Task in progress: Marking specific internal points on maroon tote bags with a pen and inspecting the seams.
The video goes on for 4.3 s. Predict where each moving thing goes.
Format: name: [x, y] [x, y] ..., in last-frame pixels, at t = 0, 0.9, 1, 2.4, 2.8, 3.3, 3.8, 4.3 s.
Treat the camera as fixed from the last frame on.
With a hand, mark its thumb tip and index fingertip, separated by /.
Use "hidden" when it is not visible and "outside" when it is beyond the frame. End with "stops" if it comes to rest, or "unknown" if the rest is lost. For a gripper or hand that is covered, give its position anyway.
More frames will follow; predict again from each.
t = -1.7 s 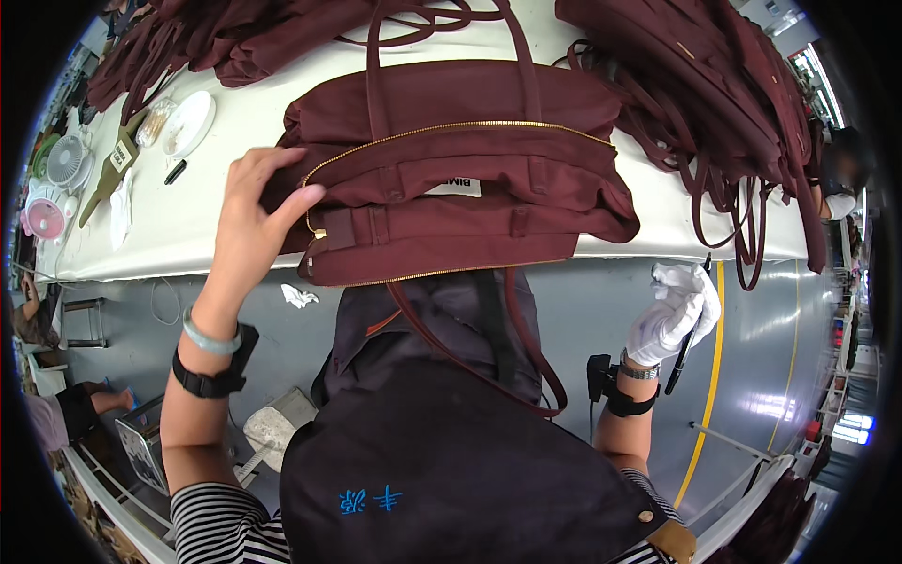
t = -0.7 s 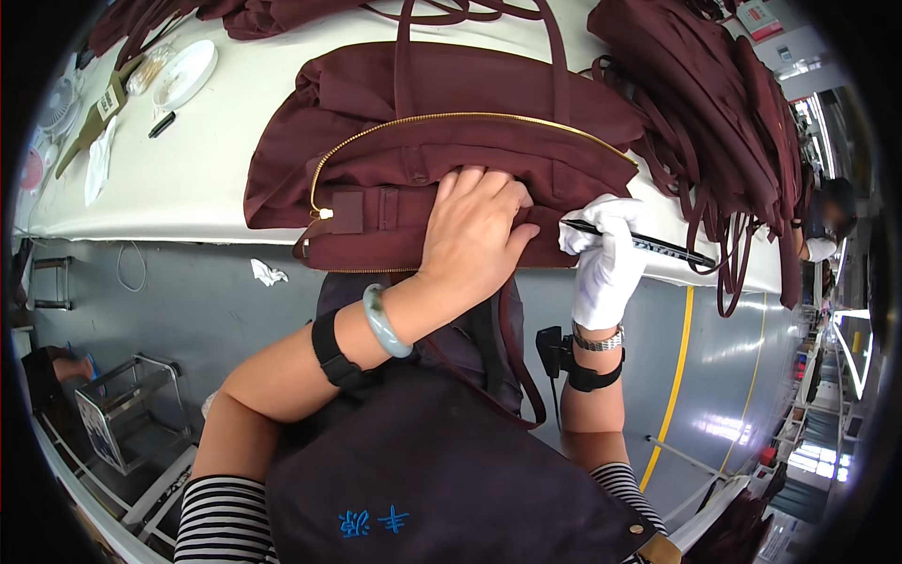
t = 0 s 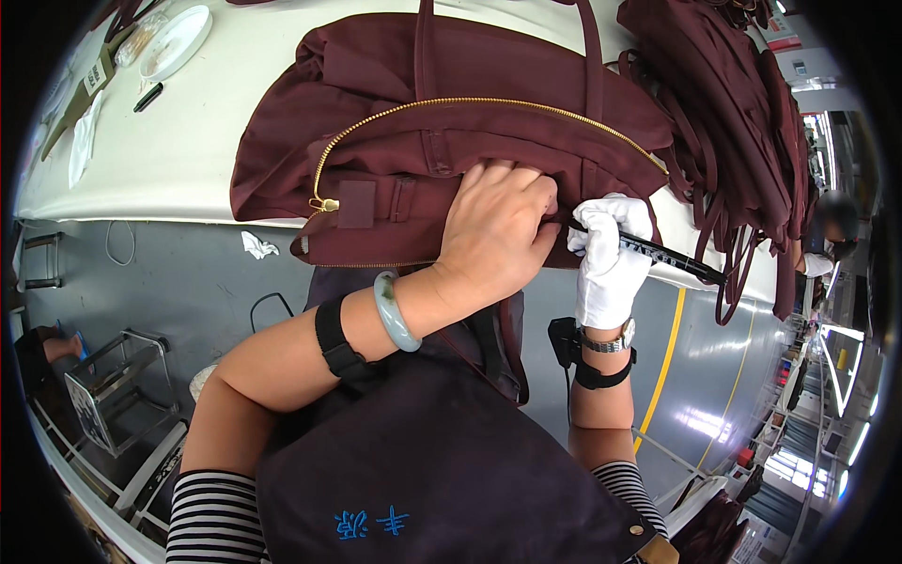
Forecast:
maroon tote bag: [448, 144] [446, 143] [446, 144] [488, 142] [544, 179] [497, 145] stops
black marker pen: [648, 251] [652, 243] [652, 243] [537, 389] [550, 429] [577, 420] [592, 320] [583, 281]
small white cloth: [579, 237] [583, 235] [583, 235] [529, 363] [525, 410] [564, 388] [579, 257] [551, 226]
left hand: [546, 226]/[545, 211] [549, 227]/[544, 211] [550, 227]/[544, 211] [448, 36]/[447, 30] [463, 154]/[470, 165] [449, 12]/[446, 4] [533, 233]/[541, 198] [527, 226]/[527, 214]
right hand: [587, 212]/[584, 211] [599, 207]/[596, 206] [596, 207]/[594, 206] [534, 359]/[544, 357] [546, 399]/[533, 399] [582, 383]/[578, 384] [576, 280]/[570, 259] [546, 262]/[549, 240]

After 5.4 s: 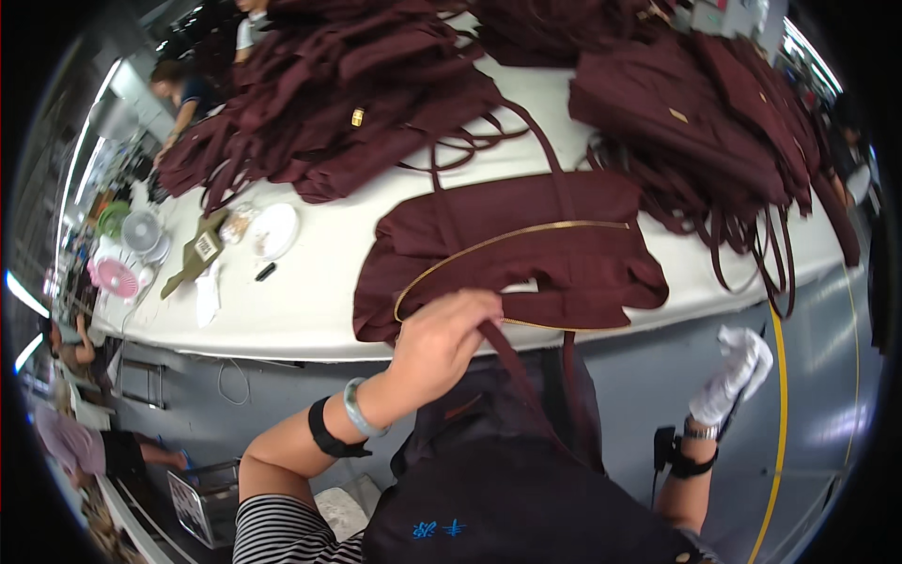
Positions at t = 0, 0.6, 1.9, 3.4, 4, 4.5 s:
maroon tote bag: [507, 257] [513, 239] [326, 15] outside outside hidden
maroon tote bag: [674, 120] [674, 120] [674, 120] [674, 130] [564, 152] [483, 238]
black marker pen: [743, 384] [733, 391] [754, 363] [742, 388] [780, 456] [788, 408]
small white cloth: [730, 341] [732, 338] [750, 320] [729, 354] [797, 416] [793, 349]
left hand: [480, 336]/[495, 322] [474, 249]/[471, 236] [229, 37]/[241, 38] [730, 103]/[732, 102] [435, 23]/[466, 17] [456, 364]/[485, 321]
right hand: [751, 343]/[745, 336] [750, 342]/[746, 327] [770, 324]/[765, 310] [751, 359]/[745, 357] [807, 425]/[811, 413] [808, 364]/[814, 343]

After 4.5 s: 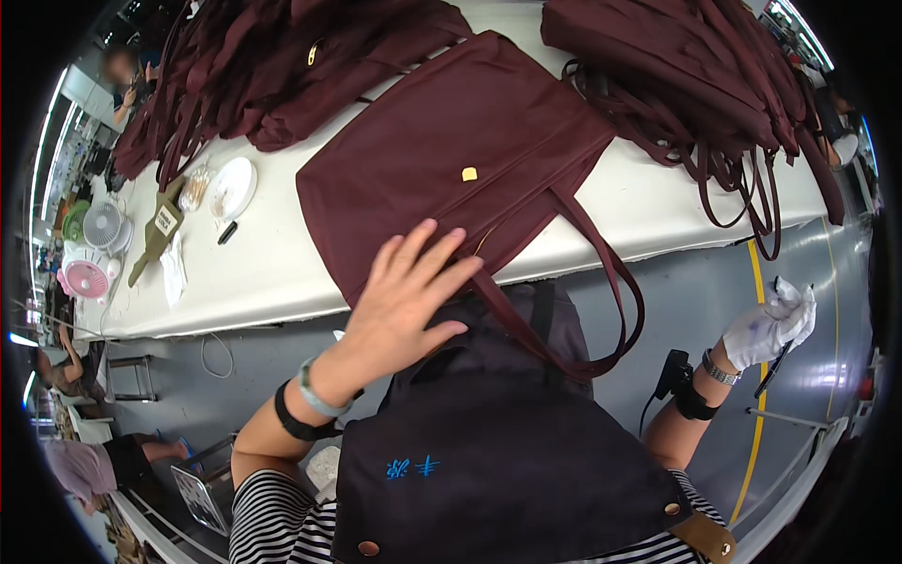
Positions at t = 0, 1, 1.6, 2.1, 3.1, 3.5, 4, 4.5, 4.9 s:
maroon tote bag: [454, 169] [451, 190] [446, 191] [449, 191] [451, 186] [456, 193] [460, 195] [458, 200] [456, 202]
black marker pen: [779, 352] [698, 294] [549, 226] [545, 213] [555, 235] [615, 221] [626, 201] [605, 201] [603, 203]
small white cloth: [784, 293] [638, 227] [483, 225] [493, 226] [484, 235] [563, 220] [575, 196] [550, 196] [546, 197]
left hand: [436, 305]/[463, 256] [418, 259]/[408, 214] [409, 231]/[421, 205] [427, 242]/[431, 216] [420, 244]/[422, 221] [459, 223]/[500, 181] [497, 183]/[512, 159] [505, 190]/[520, 166] [508, 188]/[520, 167]
right hand: [799, 311]/[804, 291] [665, 216]/[654, 203] [514, 195]/[486, 195] [503, 195]/[486, 210] [487, 224]/[482, 230] [585, 196]/[576, 200] [591, 169]/[584, 170] [551, 172]/[553, 175] [545, 173]/[549, 176]

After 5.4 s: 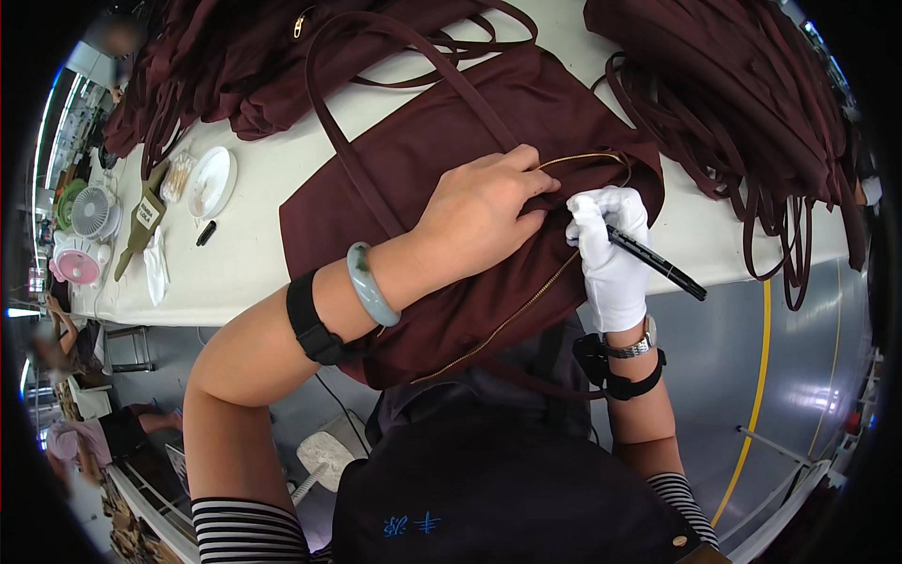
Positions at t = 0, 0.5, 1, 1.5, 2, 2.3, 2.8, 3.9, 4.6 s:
maroon tote bag: [465, 209] [465, 210] [464, 211] [467, 208] [465, 209] [467, 209] [456, 220] [419, 211] [421, 199]
black marker pen: [641, 254] [650, 250] [644, 247] [660, 267] [595, 277] [602, 275] [660, 294] [548, 325] [569, 295]
small white cloth: [575, 230] [581, 232] [577, 231] [598, 219] [558, 203] [565, 200] [616, 237] [490, 292] [485, 265]
left hand: [533, 208]/[549, 184] [534, 209]/[549, 185] [534, 211]/[549, 184] [535, 209]/[549, 182] [534, 203]/[550, 179] [533, 202]/[550, 179] [500, 274]/[525, 230] [435, 321]/[410, 316] [443, 279]/[430, 275]
right hand: [573, 204]/[579, 206] [586, 202]/[590, 202] [580, 200]/[586, 202] [605, 210]/[609, 196] [554, 233]/[553, 216] [556, 235]/[558, 214] [655, 246]/[646, 208] [505, 300]/[487, 283] [510, 275]/[482, 232]

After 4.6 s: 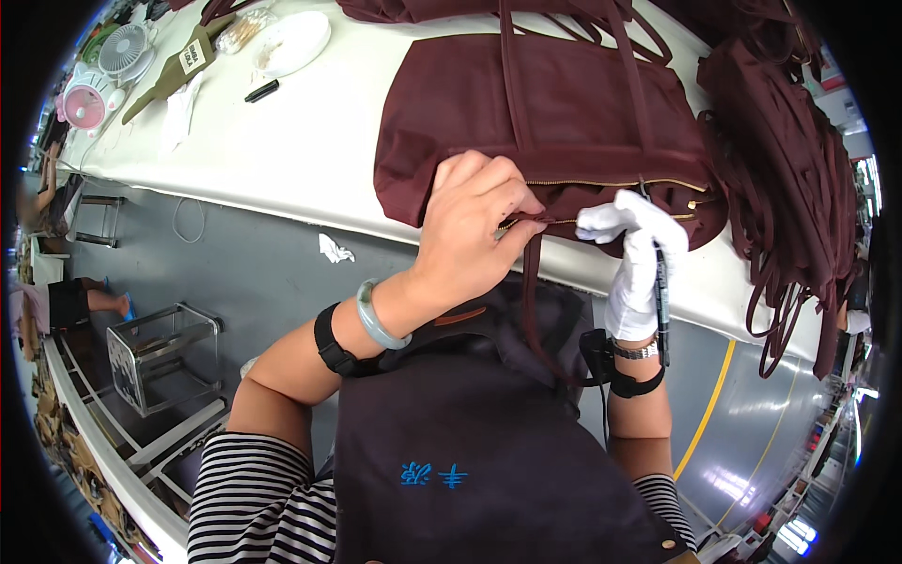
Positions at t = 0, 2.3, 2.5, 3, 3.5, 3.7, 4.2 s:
maroon tote bag: [543, 144] [546, 138] [545, 137] [560, 138] [581, 141] [595, 147] [580, 153]
black marker pen: [660, 275] [594, 275] [641, 260] [584, 280] [660, 286] [680, 297] [667, 325]
small white cloth: [595, 224] [540, 220] [583, 204] [531, 221] [648, 207] [671, 228] [656, 273]
left hand: [527, 225]/[524, 216] [525, 221]/[525, 214] [529, 224]/[526, 214] [510, 225]/[515, 214] [484, 212]/[477, 193] [472, 208]/[486, 191] [604, 253]/[611, 215]
right hand: [621, 240]/[597, 196] [552, 254]/[547, 225] [585, 233]/[577, 203] [548, 265]/[536, 243] [636, 228]/[647, 206] [661, 236]/[675, 222] [650, 288]/[662, 276]

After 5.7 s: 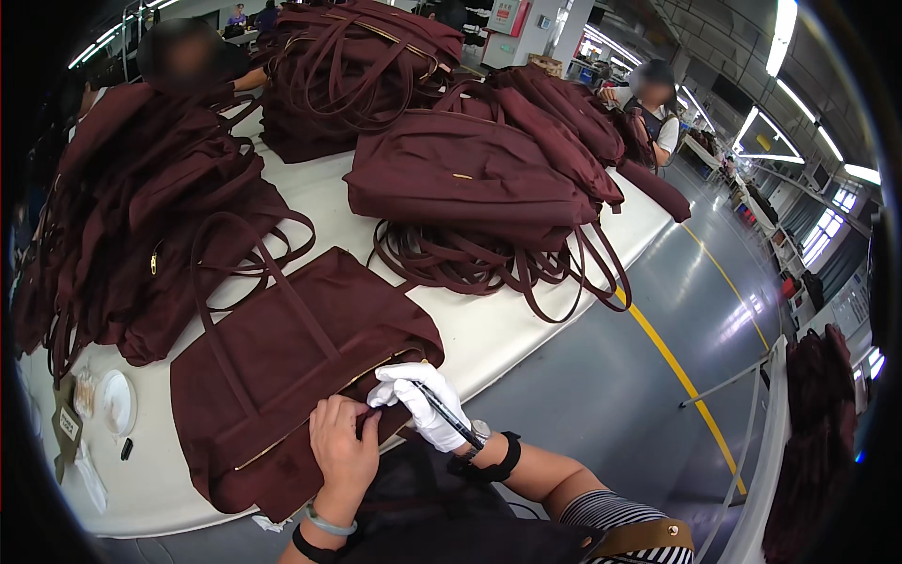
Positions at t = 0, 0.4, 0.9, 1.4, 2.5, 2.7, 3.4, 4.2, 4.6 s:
black marker pen: [445, 413] [442, 420] [442, 421] [442, 422] [445, 380] [448, 391] [439, 366] [458, 408] [434, 426]
small white cloth: [382, 393] [380, 396] [380, 398] [380, 398] [398, 407] [388, 404] [402, 404] [389, 399] [382, 414]
right hand: [394, 387]/[378, 371] [394, 392]/[379, 376] [392, 395]/[380, 379] [395, 393]/[378, 379] [384, 395]/[390, 395] [381, 402]/[386, 400] [394, 378]/[396, 379] [400, 405]/[388, 390] [401, 427]/[381, 421]

